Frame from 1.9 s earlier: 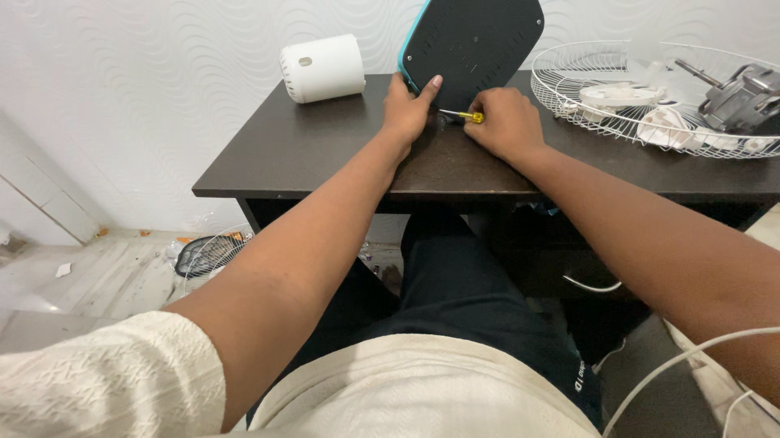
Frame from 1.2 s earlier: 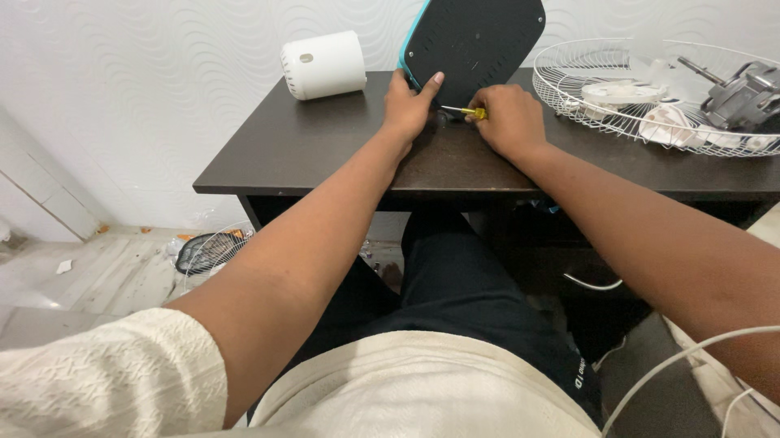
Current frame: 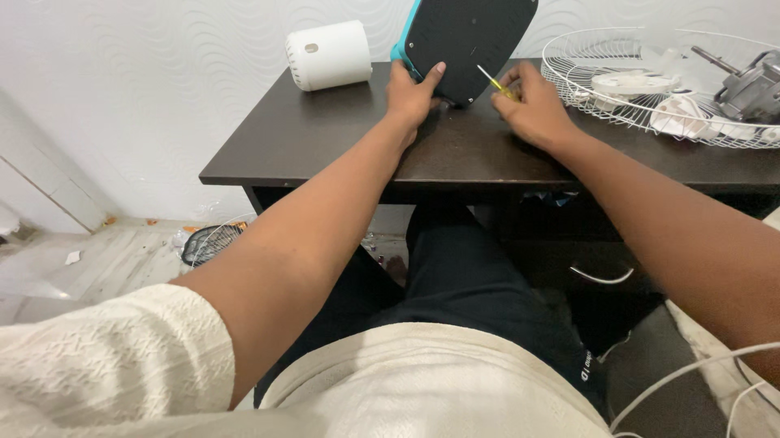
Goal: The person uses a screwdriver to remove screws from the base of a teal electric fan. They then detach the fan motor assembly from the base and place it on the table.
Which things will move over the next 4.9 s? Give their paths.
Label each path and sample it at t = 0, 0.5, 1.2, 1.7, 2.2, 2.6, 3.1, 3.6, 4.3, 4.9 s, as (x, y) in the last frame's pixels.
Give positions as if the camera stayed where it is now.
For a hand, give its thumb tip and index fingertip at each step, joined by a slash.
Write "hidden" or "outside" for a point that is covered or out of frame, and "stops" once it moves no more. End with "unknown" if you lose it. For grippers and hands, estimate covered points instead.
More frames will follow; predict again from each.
yellow-handled screwdriver: (500, 86) (500, 100) (497, 100) (500, 98) (503, 101) (495, 101) (502, 104) (500, 103) (491, 100) (488, 100)
left hand: (442, 65)/(415, 58) (440, 64)/(416, 55) (442, 64)/(418, 57) (443, 65)/(417, 57) (443, 65)/(418, 60) (443, 63)/(418, 59) (443, 62)/(420, 58) (444, 61)/(421, 59) (442, 61)/(430, 75) (438, 61)/(426, 65)
right hand: (493, 98)/(503, 86) (497, 111)/(499, 95) (490, 102)/(501, 101) (494, 96)/(508, 101) (491, 102)/(508, 100) (496, 95)/(510, 108) (489, 104)/(510, 99) (488, 107)/(505, 101) (482, 101)/(496, 100) (491, 106)/(506, 98)

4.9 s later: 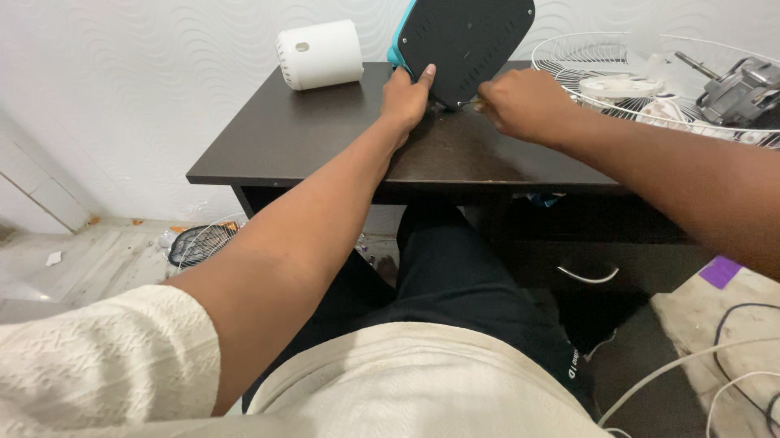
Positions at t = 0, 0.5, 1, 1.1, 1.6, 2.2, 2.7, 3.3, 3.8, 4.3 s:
teal fan base with black underside: (464, 38) (461, 36) (462, 34) (464, 34) (467, 33) (469, 34) (461, 36) (491, 40) (490, 43) (481, 40)
yellow-handled screwdriver: (480, 105) (474, 103) (482, 104) (480, 106) (477, 105) (476, 107) (487, 96) (488, 80) (474, 92) (472, 100)
left hand: (431, 66)/(419, 70) (428, 67)/(423, 78) (430, 65)/(421, 77) (432, 67)/(423, 78) (432, 65)/(426, 76) (432, 64)/(426, 74) (437, 68)/(421, 80) (436, 79)/(419, 53) (454, 80)/(434, 71) (433, 69)/(424, 73)
right hand: (483, 111)/(498, 104) (473, 104)/(481, 117) (474, 112)/(476, 100) (486, 119)/(498, 109) (470, 107)/(479, 109) (476, 99)/(470, 119) (482, 100)/(496, 106) (485, 91)/(490, 98) (473, 102)/(476, 101) (467, 104)/(475, 98)

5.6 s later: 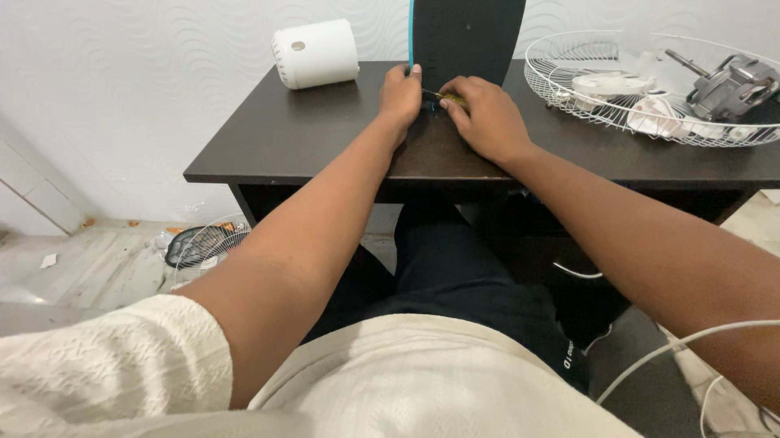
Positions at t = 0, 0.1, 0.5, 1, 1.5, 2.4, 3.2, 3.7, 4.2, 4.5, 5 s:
teal fan base with black underside: (464, 39) (464, 37) (464, 32) (464, 32) (457, 32) (455, 36) (473, 10) (484, 27) (457, 59) (454, 68) (447, 75)
yellow-handled screwdriver: (447, 96) (448, 96) (443, 99) (438, 99) (433, 107) (450, 93) (536, 62) (554, 70) (539, 78) (512, 87) (486, 101)
left hand: (415, 65)/(413, 69) (414, 66)/(410, 71) (416, 69)/(409, 78) (427, 53)/(407, 80) (424, 65)/(416, 93) (424, 59)/(418, 81) (437, 87)/(412, 74) (431, 98)/(414, 70) (399, 98)/(399, 68) (395, 107)/(399, 67) (407, 111)/(404, 69)
right hand: (444, 104)/(448, 94) (444, 104)/(446, 95) (441, 105)/(443, 103) (438, 104)/(438, 96) (434, 114)/(438, 111) (456, 97)/(459, 104) (525, 57)/(522, 79) (575, 32)/(558, 47) (519, 72)/(524, 67) (491, 75)/(516, 66) (464, 124)/(500, 84)

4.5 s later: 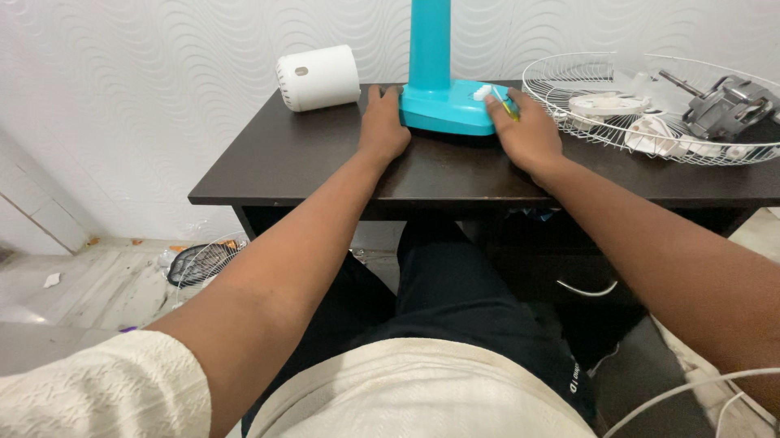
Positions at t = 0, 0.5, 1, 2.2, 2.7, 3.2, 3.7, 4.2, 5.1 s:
yellow-handled screwdriver: (508, 108) (484, 121) (625, 47) (678, 61) (625, 62) (557, 63) (466, 65) (468, 104) (451, 121)
metal fan motor assembly: (729, 109) (729, 109) (729, 109) (725, 111) (686, 50) (459, 52) (382, 101) (386, 106) (394, 121)
left hand: (396, 128)/(399, 90) (408, 132)/(404, 91) (446, 110)/(450, 83) (484, 129)/(490, 107) (491, 123)/(492, 93) (492, 94)/(436, 55) (361, 96)/(377, 114) (367, 92)/(366, 114) (378, 98)/(369, 127)
right hand: (487, 98)/(512, 88) (463, 144)/(497, 106) (607, 62)/(606, 73) (674, 77)/(689, 69) (648, 16)/(646, 3) unknown

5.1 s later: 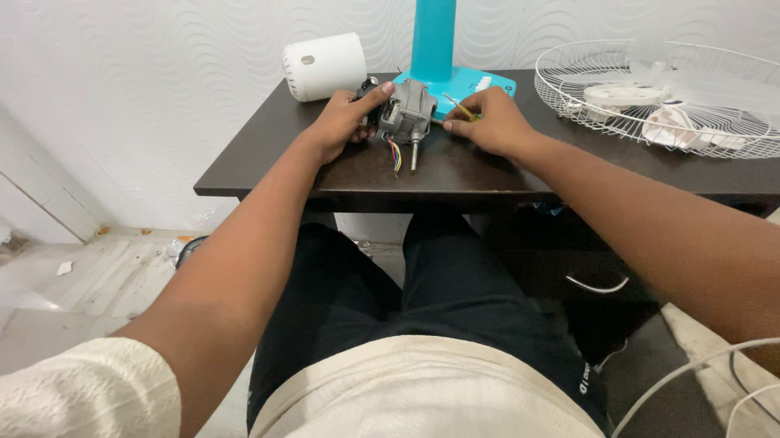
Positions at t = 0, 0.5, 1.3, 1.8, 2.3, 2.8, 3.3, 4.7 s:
yellow-handled screwdriver: (464, 111) (618, 79) (636, 110) (664, 98) (661, 94) (654, 103) (639, 76) (540, 117)
white wire fan grille with blades: (663, 101) (663, 101) (681, 96) (731, 89) (725, 85) (720, 90) (719, 96) (678, 103)
left hand: (390, 87)/(380, 117) (385, 84)/(362, 111) (509, 100)/(496, 93) (579, 125)/(574, 109) (582, 120)/(575, 97) (546, 110)/(552, 106) (527, 121)/(554, 96) (399, 83)/(395, 84)
right hand: (447, 126)/(453, 123) (586, 115)/(607, 89) (621, 131)/(629, 119) (641, 117)/(652, 105) (635, 115)/(648, 104) (631, 126)/(641, 113) (610, 106)/(629, 82) (521, 139)/(533, 132)

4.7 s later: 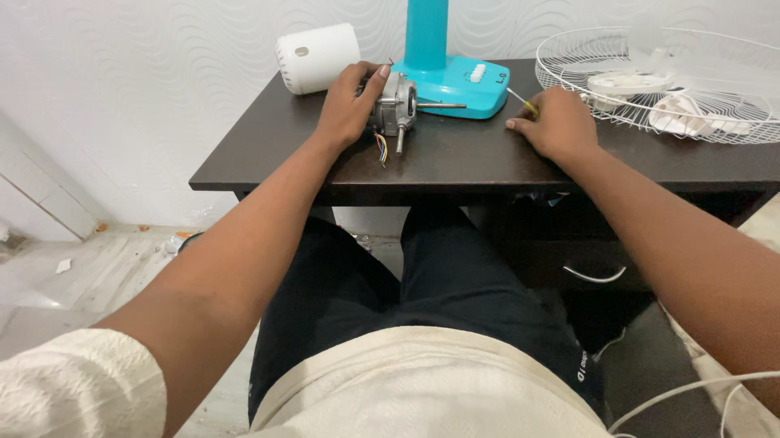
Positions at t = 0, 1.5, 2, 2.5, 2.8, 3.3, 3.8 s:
yellow-handled screwdriver: (528, 105) (486, 79) (456, 95) stops
metal fan motor assembly: (391, 105) (391, 101) (407, 100) (396, 96) (357, 90) (350, 72) (387, 88)
left hand: (385, 72)/(382, 73) (357, 69)/(346, 91) (362, 66)/(363, 91) (348, 56)/(358, 76) (306, 48)/(319, 72) (320, 2)/(324, 39) (423, 29)/(399, 52)
right hand: (509, 127)/(521, 120) (461, 81)/(466, 87) (445, 105)/(455, 103) (443, 103)/(454, 108) (435, 102)/(443, 107) (435, 101)/(441, 109) (431, 98)/(432, 106)

